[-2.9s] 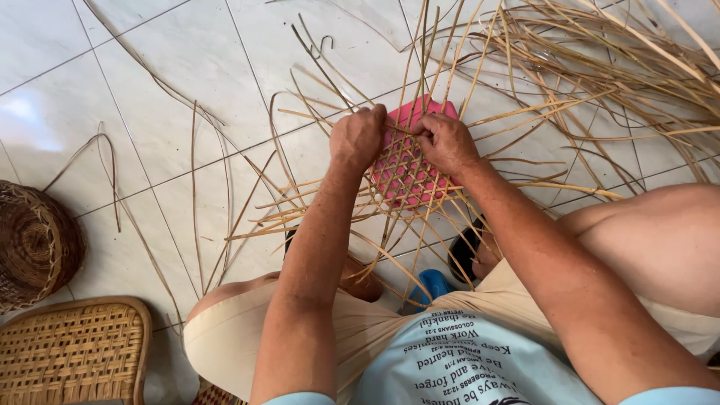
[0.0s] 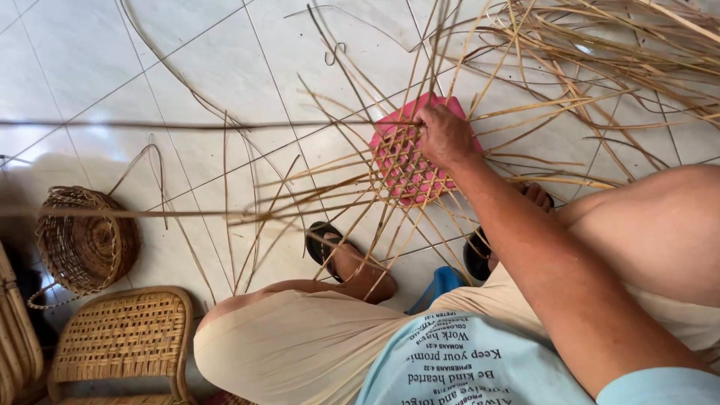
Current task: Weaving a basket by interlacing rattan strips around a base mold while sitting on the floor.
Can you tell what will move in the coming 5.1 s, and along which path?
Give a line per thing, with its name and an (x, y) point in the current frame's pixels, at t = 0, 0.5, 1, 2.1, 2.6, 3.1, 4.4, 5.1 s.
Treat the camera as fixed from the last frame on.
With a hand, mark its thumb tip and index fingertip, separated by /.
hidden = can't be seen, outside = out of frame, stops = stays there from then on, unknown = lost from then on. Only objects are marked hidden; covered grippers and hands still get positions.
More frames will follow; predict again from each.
hexagonal woven rattan basket base: (409, 161) (406, 156) (409, 155) (414, 147) (409, 151) (409, 152) (414, 160) (414, 159)
long rattan weaving strip: hidden hidden hidden hidden (275, 111) (276, 100) (254, 35) outside
right hand: (423, 129)/(417, 121) (419, 126)/(415, 117) (428, 126)/(420, 118) (443, 87)/(440, 76) (418, 123)/(409, 105) (420, 126)/(411, 114) (420, 125)/(418, 119) (420, 125)/(420, 110)

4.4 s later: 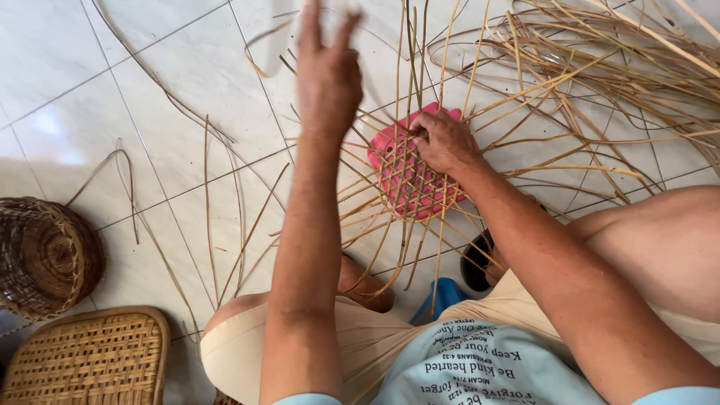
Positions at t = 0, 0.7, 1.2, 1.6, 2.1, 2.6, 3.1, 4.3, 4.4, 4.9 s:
hexagonal woven rattan basket base: (413, 173) (413, 173) (417, 177) (416, 175) (417, 170) (415, 176) (412, 176) (413, 171) (415, 170) (399, 140)
long rattan weaving strip: (257, 51) outside outside outside outside (256, 9) (219, 68) (198, 61) (197, 61) (237, 123)
left hand: (347, 58)/(356, 11) (392, 126)/(407, 109) (410, 123)/(414, 108) (415, 119)/(420, 113) (376, 88)/(400, 114) (399, 119)/(402, 113) (392, 141)/(391, 127) (387, 136)/(390, 122) (387, 138)/(389, 122) (380, 104)/(384, 87)
right hand: (418, 140)/(417, 133) (418, 139)/(417, 124) (422, 140)/(418, 127) (423, 139)/(417, 126) (422, 139)/(423, 126) (416, 134)/(413, 124) (413, 136)/(409, 125) (419, 126)/(418, 110) (427, 114)/(427, 104) (424, 97)/(415, 68)

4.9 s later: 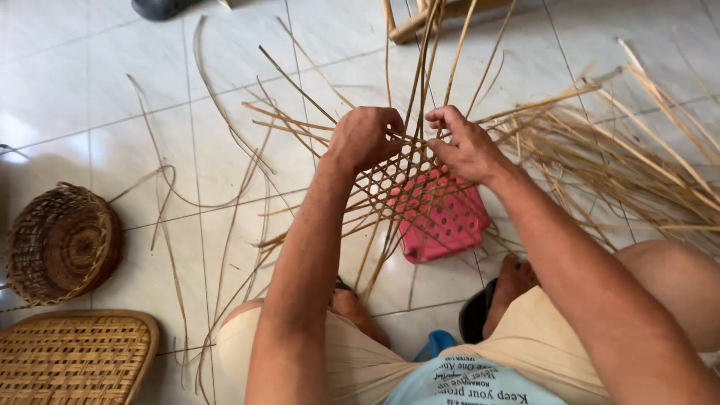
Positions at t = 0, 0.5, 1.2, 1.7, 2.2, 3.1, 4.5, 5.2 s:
hexagonal woven rattan basket base: (405, 178) (421, 141) (457, 132) (443, 121) (443, 123) (432, 147) (429, 154) (427, 134)
long rattan weaving strip: (268, 129) (164, 149) (242, 111) (296, 86) stops
left hand: (395, 144)/(401, 131) (375, 92)/(375, 78) (244, 7)/(211, 24) (419, 116)/(426, 77) (434, 127)/(434, 58) (451, 148)/(429, 86) (443, 151)/(418, 95) (394, 66)/(406, 46)
right hand: (434, 143)/(430, 120) (446, 96)/(444, 84) (473, 83)/(479, 81) (471, 73)/(469, 69) (473, 79)/(462, 74) (442, 120)/(445, 118) (447, 115)/(454, 115) (457, 96)/(463, 97)

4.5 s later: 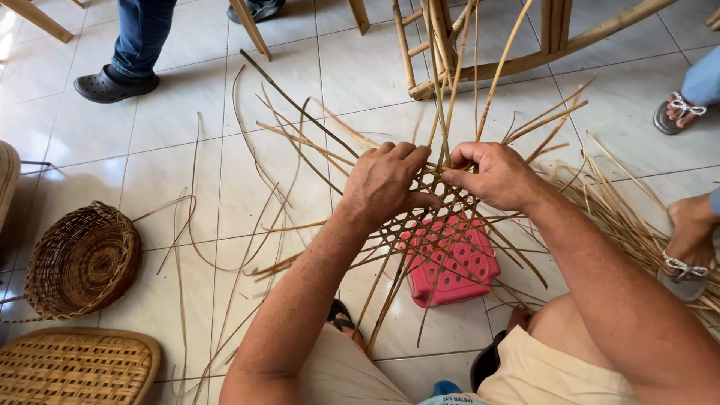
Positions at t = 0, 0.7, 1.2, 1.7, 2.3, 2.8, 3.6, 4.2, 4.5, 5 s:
hexagonal woven rattan basket base: (428, 211) (425, 193) (424, 204) (421, 209) (420, 213) (433, 238) (445, 253) (438, 258) (435, 263) (441, 256)
left hand: (439, 210)/(420, 159) (399, 133)/(409, 119) (446, 224)/(418, 134) (443, 201)/(421, 137) (432, 196)/(411, 133) (400, 243)/(400, 205) (391, 265)/(390, 232) (404, 301)/(403, 264) (410, 301)/(416, 254) (411, 306)/(415, 263)
right hand: (445, 179)/(452, 179) (455, 163)/(460, 164) (448, 167)/(455, 168) (447, 172)/(454, 173) (446, 181)/(452, 178) (445, 219)/(451, 203) (469, 242)/(466, 211) (448, 267)/(437, 236) (432, 277)/(416, 236) (452, 275)/(441, 234)

